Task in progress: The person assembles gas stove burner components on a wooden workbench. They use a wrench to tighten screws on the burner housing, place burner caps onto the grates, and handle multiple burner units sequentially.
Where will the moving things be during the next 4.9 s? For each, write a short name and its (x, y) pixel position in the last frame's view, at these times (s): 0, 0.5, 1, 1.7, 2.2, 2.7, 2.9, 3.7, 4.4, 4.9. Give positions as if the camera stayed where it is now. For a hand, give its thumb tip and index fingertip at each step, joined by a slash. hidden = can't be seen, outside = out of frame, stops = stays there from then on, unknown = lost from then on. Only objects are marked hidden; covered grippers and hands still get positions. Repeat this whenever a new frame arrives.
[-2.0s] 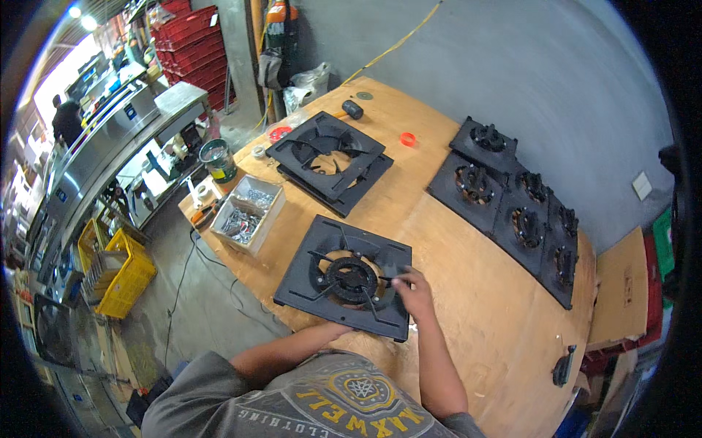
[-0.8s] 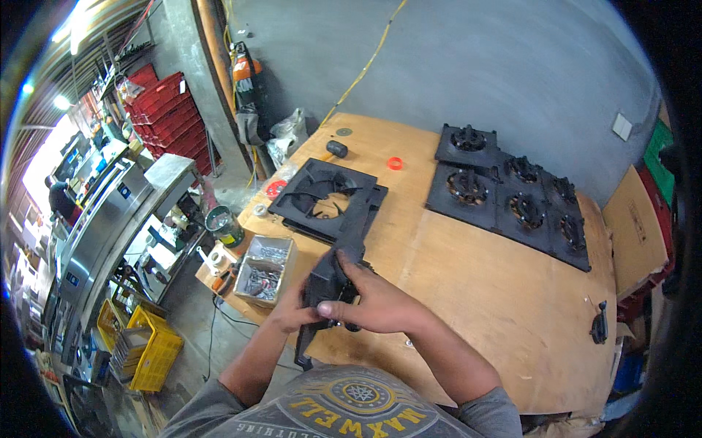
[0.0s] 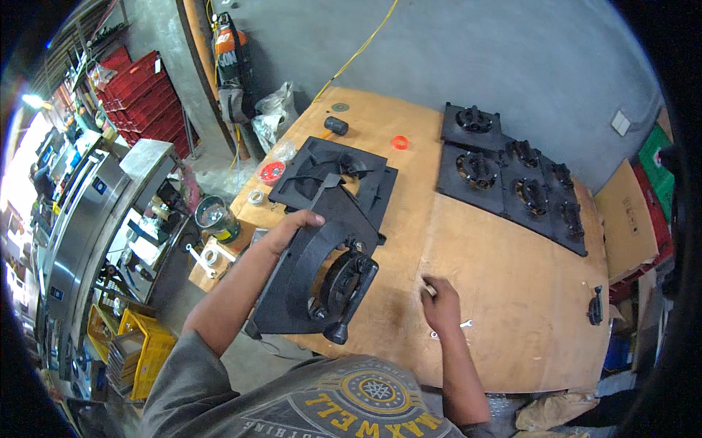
black square stove grate with burner attached: (318, 268) (357, 269) (368, 281) (367, 285) stops
small silver combination wrench: (454, 328) (445, 331) (457, 260) (445, 271) (432, 287) (430, 280) (429, 285) (434, 286) (447, 266) (429, 282)
left hand: (318, 218)/(337, 226) (384, 227)/(389, 240) (406, 242)/(404, 255) (411, 246)/(411, 257) (410, 245)/(409, 256) (412, 245)/(411, 256) (412, 246)/(410, 255) (416, 250)/(414, 260) (417, 256)/(415, 267) (414, 250)/(412, 261)
right hand: (420, 292)/(424, 278) (446, 336)/(451, 333) (433, 278)/(436, 272) (442, 280)/(449, 274) (429, 293)/(425, 286) (421, 284)/(421, 282) (418, 289)/(418, 288) (419, 293)/(427, 287) (430, 284)/(435, 279) (418, 290)/(418, 288)

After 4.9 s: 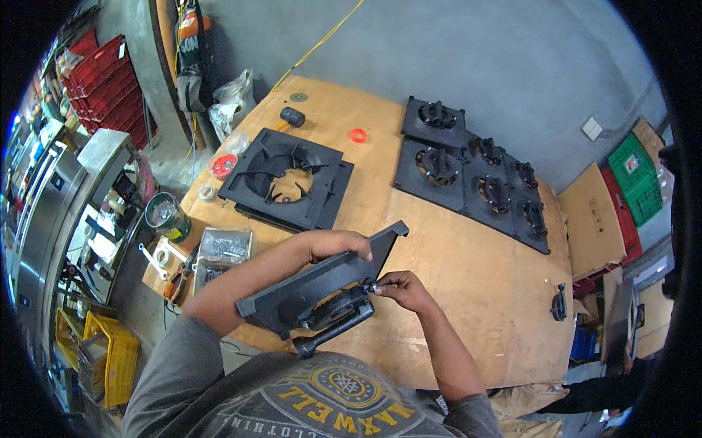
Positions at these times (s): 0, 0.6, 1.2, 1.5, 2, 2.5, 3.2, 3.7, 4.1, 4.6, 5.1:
black square stove grate with burner attached: (324, 292) (329, 296) (329, 299) (330, 307) (330, 300) (331, 285) (382, 304) (397, 312) (394, 311) (380, 286) (335, 284)
small silver combination wrench: (386, 288) (406, 273) (403, 279) (393, 293) (395, 292) (391, 275) (379, 365) (366, 369) (396, 349) (392, 352) (401, 328)
left hand: (370, 254)/(368, 264) (377, 260)/(375, 271) (381, 263)/(375, 274) (382, 274)/(377, 281) (308, 283)/(336, 257) (284, 300)/(297, 282) (353, 364)/(353, 345) (369, 362)/(366, 341) (362, 365)/(364, 339) (344, 305)/(351, 287) (388, 255)/(373, 262)
right hand: (375, 292)/(375, 290) (395, 285)/(396, 283) (399, 286)/(401, 286) (392, 298)/(399, 293) (390, 300)/(396, 293) (388, 280)/(395, 273) (378, 366)/(377, 353) (366, 364)/(389, 341) (403, 341)/(385, 341) (369, 345)/(374, 343) (380, 319)/(378, 321)

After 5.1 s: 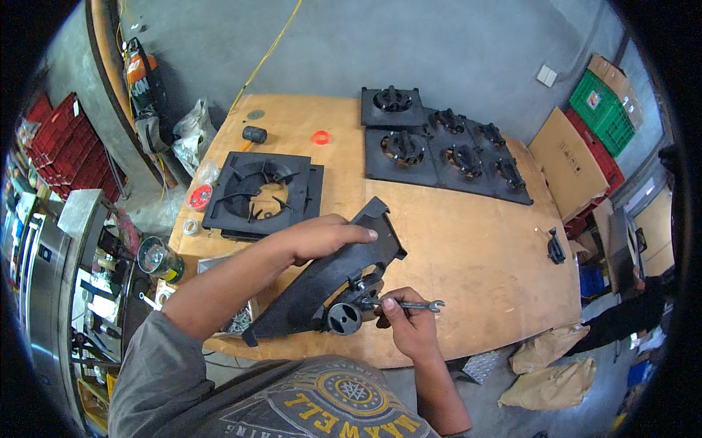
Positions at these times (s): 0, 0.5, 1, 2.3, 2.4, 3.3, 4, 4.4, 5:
black square stove grate with burner attached: (332, 280) (377, 279) (386, 308) (390, 311) (391, 311) (411, 312) stops
small silver combination wrench: (406, 304) (439, 288) (434, 303) (446, 297) (445, 297) (457, 302) (423, 309) stops
left hand: (374, 240)/(362, 251) (391, 268)/(405, 265) (399, 300)/(411, 285) (401, 306)/(411, 286) (401, 305)/(411, 286) (418, 316)/(419, 269) (419, 305)/(414, 278) (418, 295)/(414, 272) (419, 294)/(415, 269)
right hand: (384, 301)/(382, 304) (424, 286)/(424, 293) (418, 309)/(422, 312) (431, 300)/(428, 305) (429, 302)/(428, 305) (452, 309)/(450, 289) (428, 307)/(443, 302) (429, 313)/(443, 306) (442, 303)/(444, 305)

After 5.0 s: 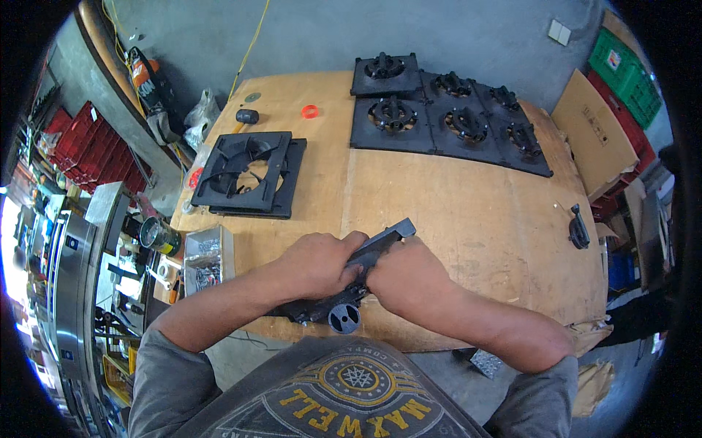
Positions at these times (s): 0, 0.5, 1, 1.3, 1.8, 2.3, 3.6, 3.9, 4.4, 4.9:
black square stove grate with burner attached: (343, 289) (346, 284) (354, 285) (327, 265) (309, 244) (315, 241) (309, 242) (316, 243) stops
small silver combination wrench: (380, 290) (376, 287) (375, 296) (363, 271) (388, 275) (344, 302) (355, 310) (348, 315) (348, 313) (354, 318)
left hand: (359, 271)/(360, 242) (355, 270)/(357, 245) (354, 269)/(359, 252) (340, 244)/(346, 229) (317, 197)/(311, 193) (287, 262)/(307, 258) (279, 264)/(322, 273) (287, 267)/(326, 267) (289, 267)/(330, 266) (295, 269)/(332, 264)
right hand: (385, 285)/(390, 287) (388, 286)/(396, 282) (384, 298)/(394, 294) (366, 274)/(380, 272) (388, 279)/(390, 283) (341, 304)/(337, 300) (347, 310)/(348, 299) (342, 313)/(349, 296) (344, 313)/(345, 300) (345, 300)/(343, 300)

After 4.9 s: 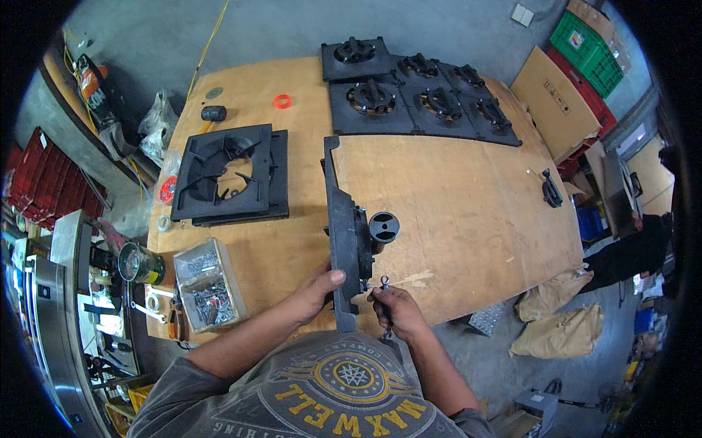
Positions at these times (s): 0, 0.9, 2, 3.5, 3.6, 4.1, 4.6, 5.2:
left hand: (338, 272)/(358, 257) (339, 271)/(359, 258) (345, 272)/(362, 257) (355, 276)/(365, 260) (356, 276)/(363, 258) (362, 274)/(366, 254) (362, 273)/(365, 255) (366, 282)/(335, 230)
right hand: (374, 290)/(370, 290) (372, 301)/(371, 284) (372, 309)/(372, 290) (381, 309)/(381, 285) (378, 307)/(378, 282) (380, 309)/(376, 291) (378, 304)/(378, 279) (377, 299)/(370, 308)

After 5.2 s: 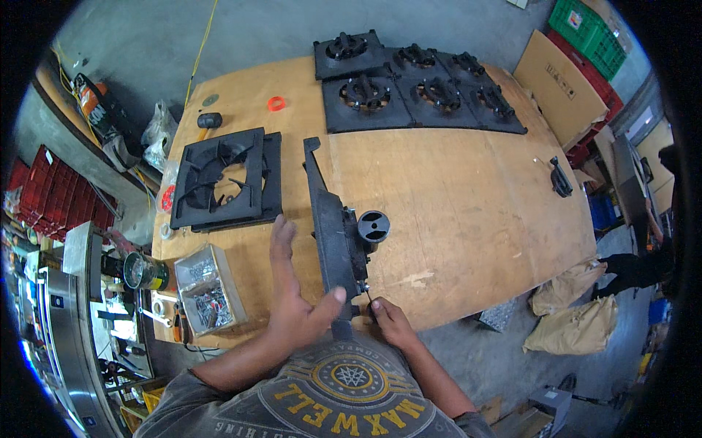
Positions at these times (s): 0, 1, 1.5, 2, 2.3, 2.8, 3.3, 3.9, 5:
black square stove grate with burner attached: (338, 239) (324, 240) (351, 236) (371, 228) (368, 222) (377, 225) (379, 225) (366, 213) (359, 234)
small silver combination wrench: (372, 303) (388, 286) (377, 272) (392, 271) (398, 282) (393, 263) (385, 268) hidden hidden
left hand: (346, 289)/(313, 235) (373, 313)/(386, 299) (384, 293)/(399, 282) (411, 274)/(421, 264) (414, 272)/(423, 264) (419, 269)/(427, 260) (420, 263)/(425, 255) (436, 270)/(436, 260) (392, 218)/(377, 186)
right hand: (374, 302)/(368, 310) (395, 297)/(389, 302) (386, 274)/(381, 277) (398, 274)/(392, 282) (394, 281)/(400, 291) (398, 265)/(387, 269) (393, 264)/(384, 266) (402, 276)/(399, 284) (379, 243)/(373, 205)

